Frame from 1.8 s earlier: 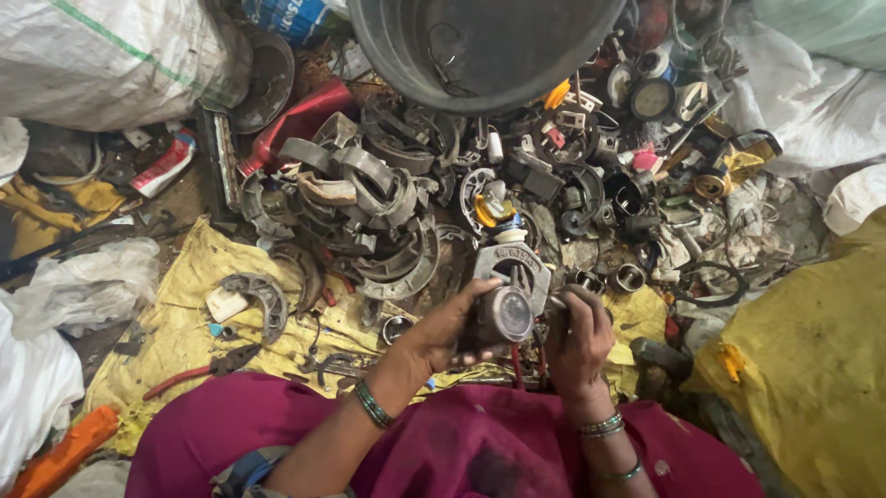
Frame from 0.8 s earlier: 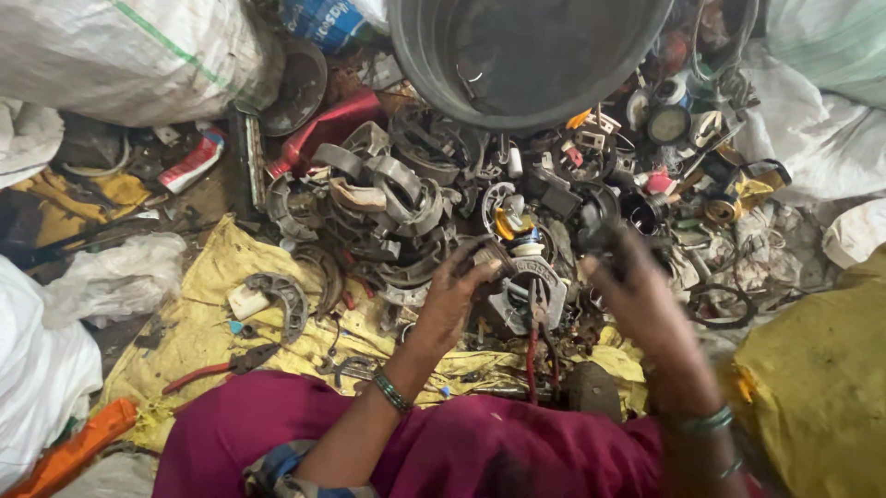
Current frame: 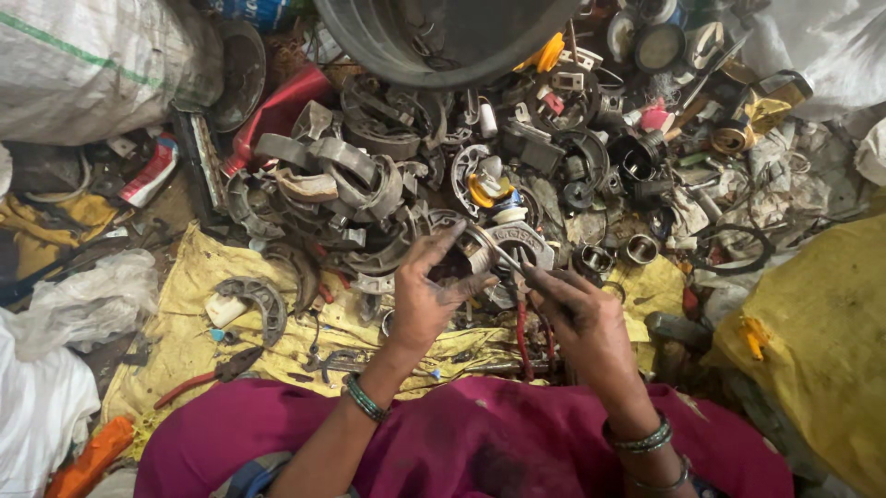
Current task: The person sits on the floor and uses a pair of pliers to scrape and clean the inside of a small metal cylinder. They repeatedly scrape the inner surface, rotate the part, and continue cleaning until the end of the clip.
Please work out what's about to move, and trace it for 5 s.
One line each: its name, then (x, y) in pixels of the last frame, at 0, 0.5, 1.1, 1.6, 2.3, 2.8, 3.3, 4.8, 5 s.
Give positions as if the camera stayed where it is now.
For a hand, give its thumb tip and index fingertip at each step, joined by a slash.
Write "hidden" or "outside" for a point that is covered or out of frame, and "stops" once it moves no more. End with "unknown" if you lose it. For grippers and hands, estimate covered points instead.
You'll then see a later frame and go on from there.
thin metal screwdriver-like tool: (526, 274) (515, 286) (506, 279) (498, 287) (497, 279) (507, 278) (508, 274) (506, 285) (503, 286)
left hand: (494, 281)/(465, 222) (467, 262)/(453, 221) (464, 263)/(454, 234) (447, 256)/(446, 231) (447, 252)/(455, 247) (457, 266)/(436, 240) (476, 278)/(443, 241) (464, 263)/(456, 236) (464, 263)/(454, 237)
right hand: (533, 296)/(527, 264) (520, 306)/(506, 279) (518, 302)/(513, 274) (505, 309)/(500, 283) (515, 306)/(505, 273) (524, 307)/(511, 271) (520, 305)/(513, 270) (528, 314)/(509, 277) (525, 315)/(507, 280)

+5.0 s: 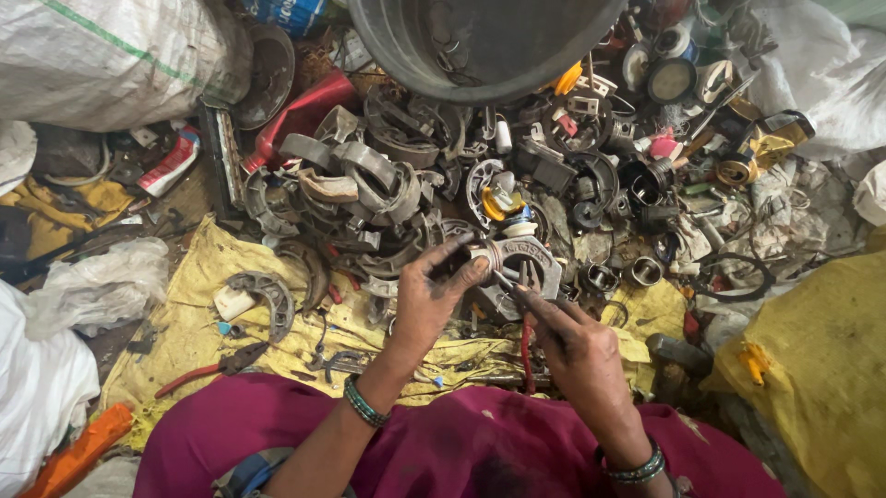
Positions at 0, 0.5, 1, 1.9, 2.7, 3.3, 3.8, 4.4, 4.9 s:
small grooved metal piston: (473, 260) (476, 262) (475, 262) (472, 259) (476, 259) (475, 265) (476, 264) (473, 262) (495, 285)
thin metal screwdriver-like tool: (519, 292) (521, 293) (519, 291) (542, 285) (525, 291) (521, 291) (544, 283) (524, 291) (559, 273)
left hand: (482, 267)/(472, 241) (488, 271)/(470, 239) (486, 270)/(467, 241) (472, 259)/(470, 247) (486, 270)/(474, 248) (488, 272)/(470, 256) (478, 265)/(472, 248) (482, 267)/(474, 246) (515, 300)/(500, 272)
right hand: (539, 322)/(524, 286) (538, 322)/(524, 287) (532, 326)/(520, 287) (557, 307)/(548, 276) (538, 321)/(529, 290) (544, 323)/(521, 285) (550, 303)/(548, 274) (538, 322)/(527, 286) (561, 300)/(560, 270)

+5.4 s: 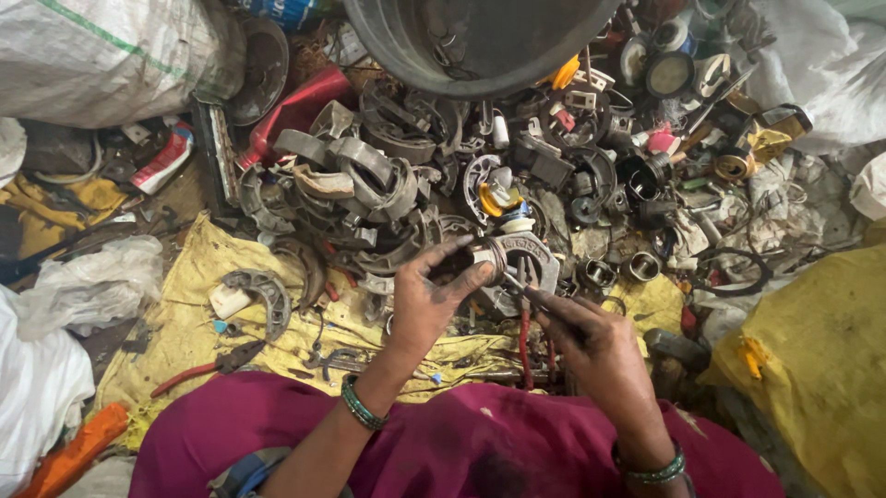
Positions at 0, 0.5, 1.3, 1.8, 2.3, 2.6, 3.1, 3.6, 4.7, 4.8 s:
small grooved metal piston: (476, 263) (477, 266) (500, 290) (503, 292) (455, 246) (472, 260) (440, 237) (445, 240) (461, 247) (463, 247)
thin metal screwdriver-like tool: (527, 293) (530, 295) (558, 288) (578, 285) (573, 284) (588, 276) (580, 335) hidden (513, 281) (515, 280)
left hand: (486, 272)/(474, 244) (483, 270)/(476, 251) (514, 305)/(504, 273) (510, 316)/(507, 278) (461, 253)/(457, 229) (494, 284)/(470, 237) (445, 243)/(435, 215) (437, 233)/(446, 223) (473, 251)/(468, 228) (477, 255)/(466, 228)
right hand: (542, 320)/(536, 293) (544, 321)/(539, 297) (527, 313)/(530, 294) (551, 300)/(551, 294) (552, 303)/(550, 298) (577, 297)/(580, 292) (566, 348)/(564, 332) (597, 182)/(613, 135) (521, 314)/(518, 279) (523, 314)/(518, 279)

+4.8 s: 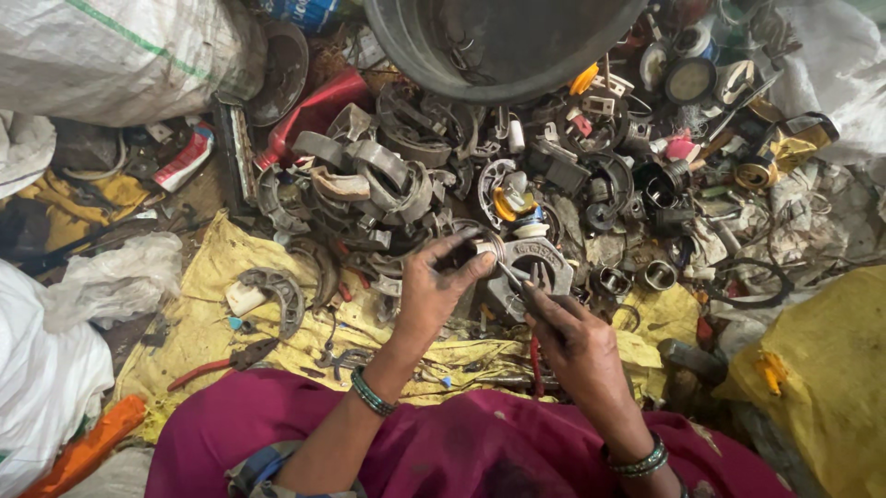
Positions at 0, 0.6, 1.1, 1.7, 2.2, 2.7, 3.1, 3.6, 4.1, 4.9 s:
small grooved metal piston: (475, 252) (494, 273) (521, 289) (519, 298) (510, 297) (519, 303) (518, 306) (484, 254) (461, 259) (470, 247)
thin metal screwdriver-like tool: (526, 286) (575, 280) (570, 282) (565, 288) (562, 290) (570, 294) (568, 294) (558, 289) (560, 284) (563, 275)
left hand: (489, 260)/(478, 234) (513, 287)/(497, 252) (528, 314)/(520, 272) (525, 314)/(523, 281) (528, 330)/(513, 267) (525, 329)/(531, 278) (538, 339)/(534, 277) (497, 270)/(481, 229) (443, 249)/(458, 243) (486, 260)/(473, 231)
right hand: (533, 321)/(529, 286) (562, 305)/(566, 277) (545, 307)/(548, 274) (541, 325)/(541, 287) (544, 315)/(541, 290) (548, 302)/(547, 298) (555, 307)/(555, 307) (549, 306)/(542, 303) (554, 257)/(547, 240) (563, 308)/(564, 270)

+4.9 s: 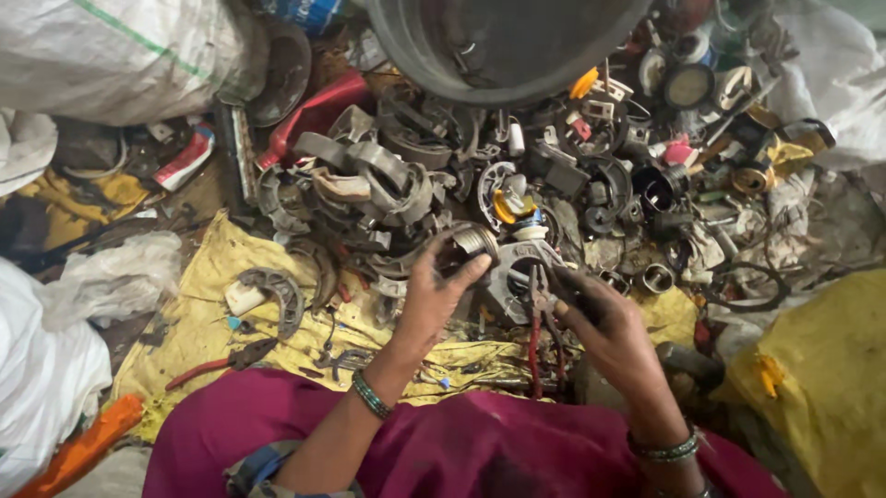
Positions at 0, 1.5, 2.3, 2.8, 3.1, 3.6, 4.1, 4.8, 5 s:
thin metal screwdriver-like tool: (561, 277) (505, 277) (511, 287) (508, 286) (501, 302) (510, 279) (510, 279) (499, 298) (531, 283)
left hand: (485, 261)/(472, 232) (460, 247)/(455, 251) (446, 241)/(458, 244) (447, 247)/(459, 247) (432, 237)/(447, 233) (465, 250)/(464, 234) (483, 273)/(466, 222) (490, 278)/(471, 212) (447, 243)/(454, 226)
right hand: (561, 309)/(562, 272) (518, 315)/(515, 278) (518, 314)/(520, 283) (519, 314)/(515, 283) (510, 322)/(506, 293) (521, 307)/(518, 275) (524, 312)/(518, 278) (519, 320)/(503, 286) (528, 304)/(535, 277)

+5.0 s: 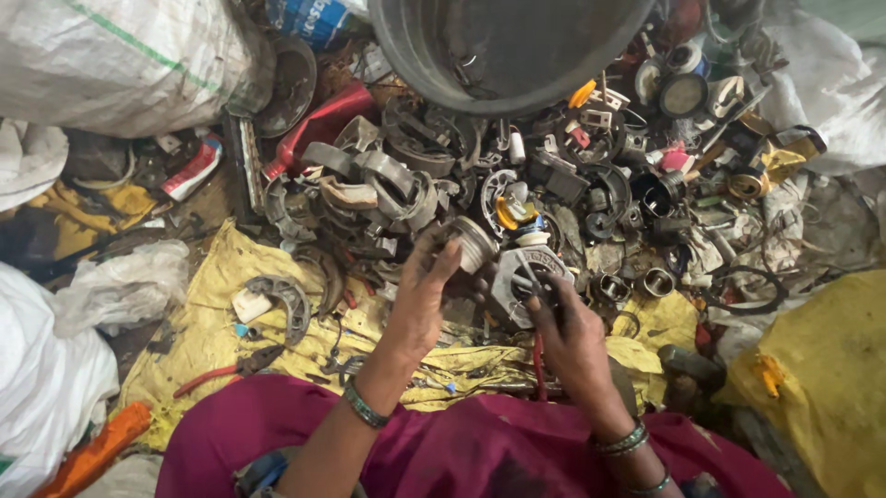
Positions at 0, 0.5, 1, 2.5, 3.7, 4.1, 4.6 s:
small grooved metal piston: (468, 246) (475, 257) (473, 264) (524, 294) (516, 312) (530, 312) (532, 294)
thin metal screwdriver-like tool: (537, 284) (530, 278) (512, 285) (555, 287) (540, 292) (553, 283) (548, 281)
left hand: (455, 244)/(461, 227) (453, 243)/(478, 248) (464, 255)/(470, 252) (529, 348)/(535, 263) (528, 340)/(523, 286) (529, 331)/(539, 293) (513, 318)/(539, 295)
right hand: (535, 305)/(541, 278) (538, 304)/(533, 273) (531, 323)/(517, 283) (543, 324)/(539, 281) (545, 317)/(524, 301) (559, 293)/(545, 304) (567, 285)/(534, 286)

